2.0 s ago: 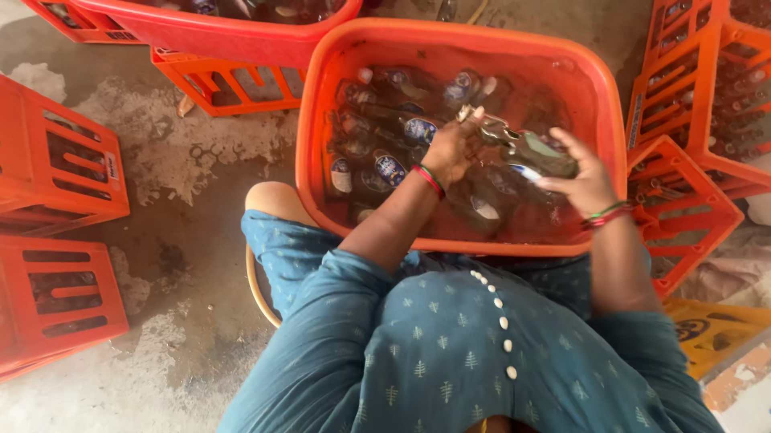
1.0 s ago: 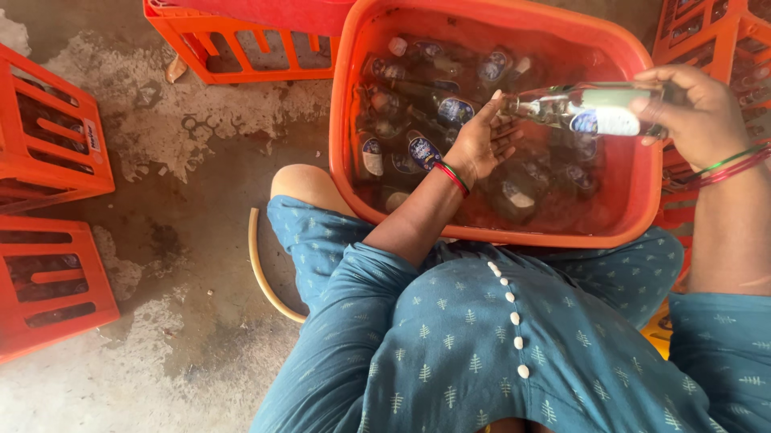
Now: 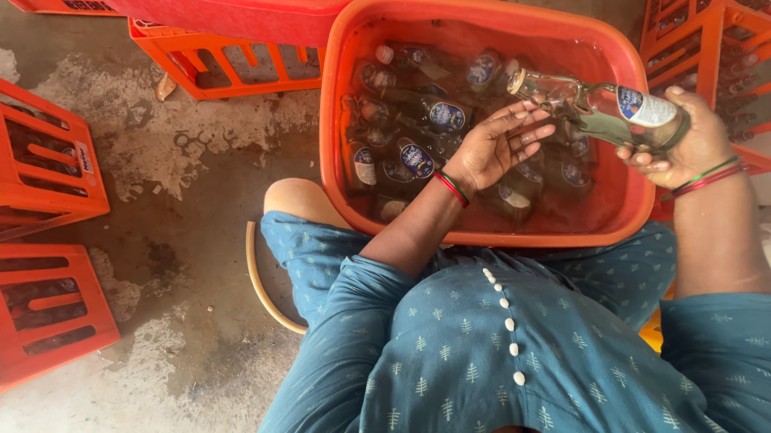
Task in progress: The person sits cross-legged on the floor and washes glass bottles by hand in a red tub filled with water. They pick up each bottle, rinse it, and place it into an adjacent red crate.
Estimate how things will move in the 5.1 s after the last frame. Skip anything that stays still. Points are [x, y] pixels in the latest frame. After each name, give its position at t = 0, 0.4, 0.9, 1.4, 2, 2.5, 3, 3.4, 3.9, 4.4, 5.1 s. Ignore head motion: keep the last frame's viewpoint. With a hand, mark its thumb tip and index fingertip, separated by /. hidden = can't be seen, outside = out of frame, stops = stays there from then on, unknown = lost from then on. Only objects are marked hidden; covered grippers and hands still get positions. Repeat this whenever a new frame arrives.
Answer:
clear glass bottle with blue label: [602, 106] [593, 106] [566, 111] [548, 123] [563, 167] [770, 195] [651, 222] [617, 188] hidden hidden hidden
left hand: [518, 113]/[533, 104] [506, 100]/[527, 103] [472, 82]/[520, 68] [552, 142]/[535, 75] [535, 199]/[558, 141] [531, 161]/[538, 129] [448, 209]/[456, 158] [428, 179]/[444, 147] [434, 184]/[451, 166] [509, 139]/[505, 135] [458, 107]/[431, 91]
right hand: [679, 92]/[634, 123] [679, 86]/[650, 95] [621, 135]/[636, 102] [595, 164]/[592, 144] [618, 144]/[622, 124] outside [663, 220]/[674, 224] [614, 188]/[625, 188] [645, 151]/[650, 142] [517, 171]/[533, 124] [529, 150]/[529, 141]

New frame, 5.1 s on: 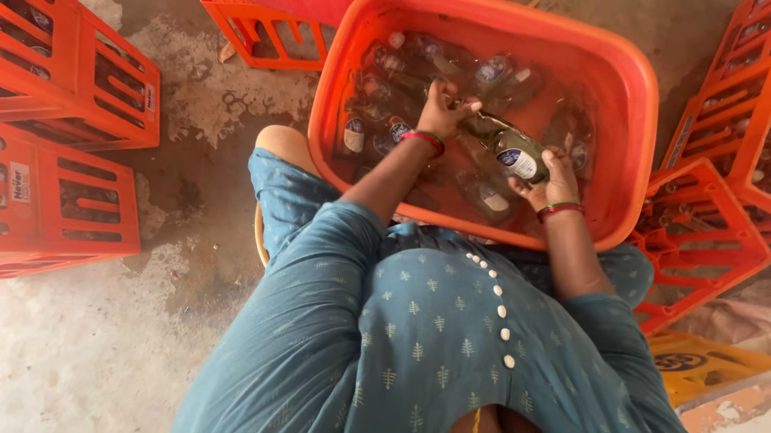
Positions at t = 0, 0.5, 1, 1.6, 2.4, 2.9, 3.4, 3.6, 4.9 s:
greenish glass bottle with blue label: [504, 144] [516, 137] [538, 140] [542, 144] [522, 140] [565, 147] [563, 135] [552, 137] [520, 152]
left hand: [475, 101]/[456, 84] [485, 108]/[486, 104] [507, 100]/[500, 97] [503, 89]/[490, 89] [490, 90]/[483, 98] [508, 100]/[501, 101] [507, 86]/[505, 85] [503, 85]/[502, 86] [458, 111]/[476, 129]
right hand: [540, 155]/[545, 147] [582, 144]/[568, 144] [595, 143]/[568, 142] [589, 141]/[558, 146] [589, 150]/[563, 147] [616, 152]/[589, 154] [609, 144]/[577, 148] [612, 144]/[581, 143] [535, 179]/[561, 149]

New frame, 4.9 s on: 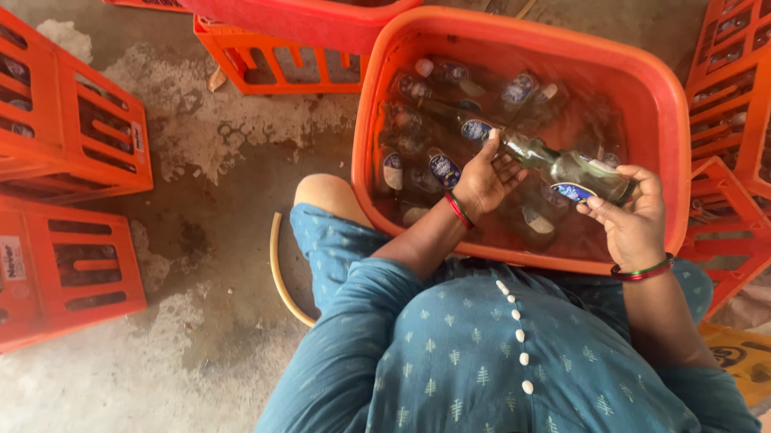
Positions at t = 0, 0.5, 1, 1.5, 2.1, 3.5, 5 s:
greenish glass bottle with blue label: [570, 171] [568, 174] [567, 172] [571, 171] [573, 170] [588, 158] [577, 163]
right hand: [595, 200]/[621, 169] [594, 198]/[616, 169] [594, 198]/[612, 170] [600, 195]/[618, 166] [603, 194]/[621, 165] [626, 176]/[647, 148] [620, 181]/[628, 154]

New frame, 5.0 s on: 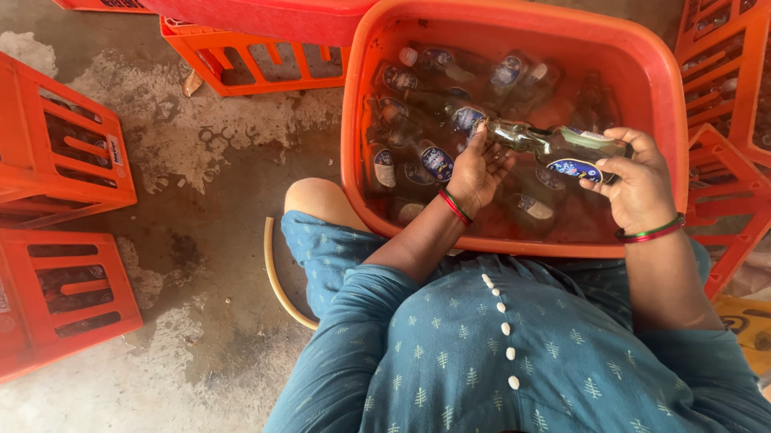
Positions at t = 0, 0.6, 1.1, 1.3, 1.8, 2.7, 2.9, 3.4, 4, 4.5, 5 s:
greenish glass bottle with blue label: [560, 147] [565, 148] [537, 143] [519, 148] [518, 152] [531, 138] [535, 140] [542, 135] [550, 130] [556, 129] [536, 137]
left hand: [480, 128]/[498, 137] [483, 126]/[505, 137] [489, 139]/[493, 132] [484, 155]/[483, 137] [477, 162]/[467, 139] [462, 122]/[473, 128] [464, 121]/[477, 127] [467, 121]/[482, 125] [468, 123]/[482, 126] [471, 127]/[488, 129] [463, 115]/[478, 109]
right hand: [604, 162]/[610, 135] [607, 161]/[616, 130] [553, 174]/[569, 131] [543, 175]/[547, 135] [541, 180]/[542, 143] [553, 168]/[556, 122] [559, 169]/[563, 121] [573, 166]/[573, 114] [579, 161]/[574, 110] [583, 158]/[572, 108] [587, 146]/[578, 141]

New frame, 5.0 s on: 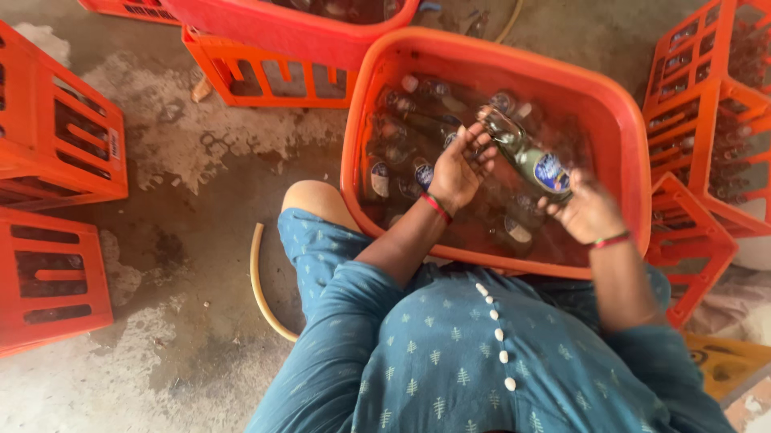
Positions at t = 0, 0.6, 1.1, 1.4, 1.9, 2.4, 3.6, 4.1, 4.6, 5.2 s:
greenish glass bottle with blue label: [530, 158] [530, 155] [597, 184] [744, 199] [674, 221] [656, 211] hidden hidden hidden hidden
clear bottle with blue label and white top: [420, 170] [420, 170] [420, 170] [420, 170] [420, 170] [420, 170] [416, 175] [440, 177] [516, 197] [523, 191]
left hand: [464, 133]/[478, 130] [537, 199]/[522, 136] [544, 203]/[575, 145] [571, 172]/[597, 137] [496, 193]/[499, 177] [496, 210]/[498, 194] [378, 151]/[380, 143] [403, 142]/[396, 126] [465, 160]/[460, 151] [472, 155]/[462, 148]
right hand: [576, 168]/[568, 164] [548, 185]/[518, 186] [633, 191]/[638, 169] [767, 218]/outside [682, 222]/[697, 232] [658, 213]/[669, 213] [428, 209]/[444, 180] [444, 212]/[448, 191] [518, 215]/[523, 184] [558, 179]/[539, 186]

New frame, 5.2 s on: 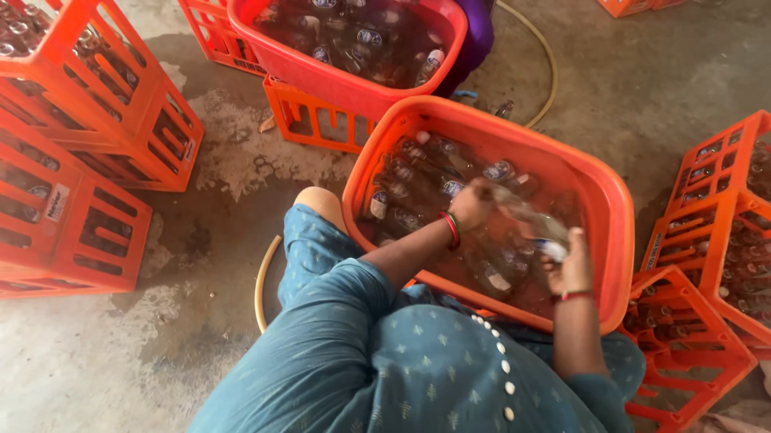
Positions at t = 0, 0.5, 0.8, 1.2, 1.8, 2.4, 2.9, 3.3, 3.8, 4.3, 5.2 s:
clear bottle with blue label and white top: [530, 221] [545, 222] [528, 220] [549, 198] [548, 215] [585, 218] [579, 205] [571, 207] [569, 207] [572, 207] [565, 204]
left hand: [496, 191]/[490, 185] [513, 185]/[503, 186] [494, 176]/[492, 177] [543, 178]/[538, 163] [531, 194]/[522, 187] [532, 179]/[530, 170] [542, 163]/[532, 154] [510, 159]/[512, 178] [506, 179]/[513, 184] [501, 177]/[514, 189] [535, 175]/[546, 165]
right hand: [574, 229]/[555, 234] [593, 226]/[579, 227] [573, 230]/[569, 230] [591, 220]/[576, 216] [591, 238]/[578, 233] [613, 231]/[603, 234] [607, 227]/[585, 220] [614, 220]/[586, 220] [614, 215]/[601, 216] [594, 227]/[608, 207] [557, 246]/[579, 210]

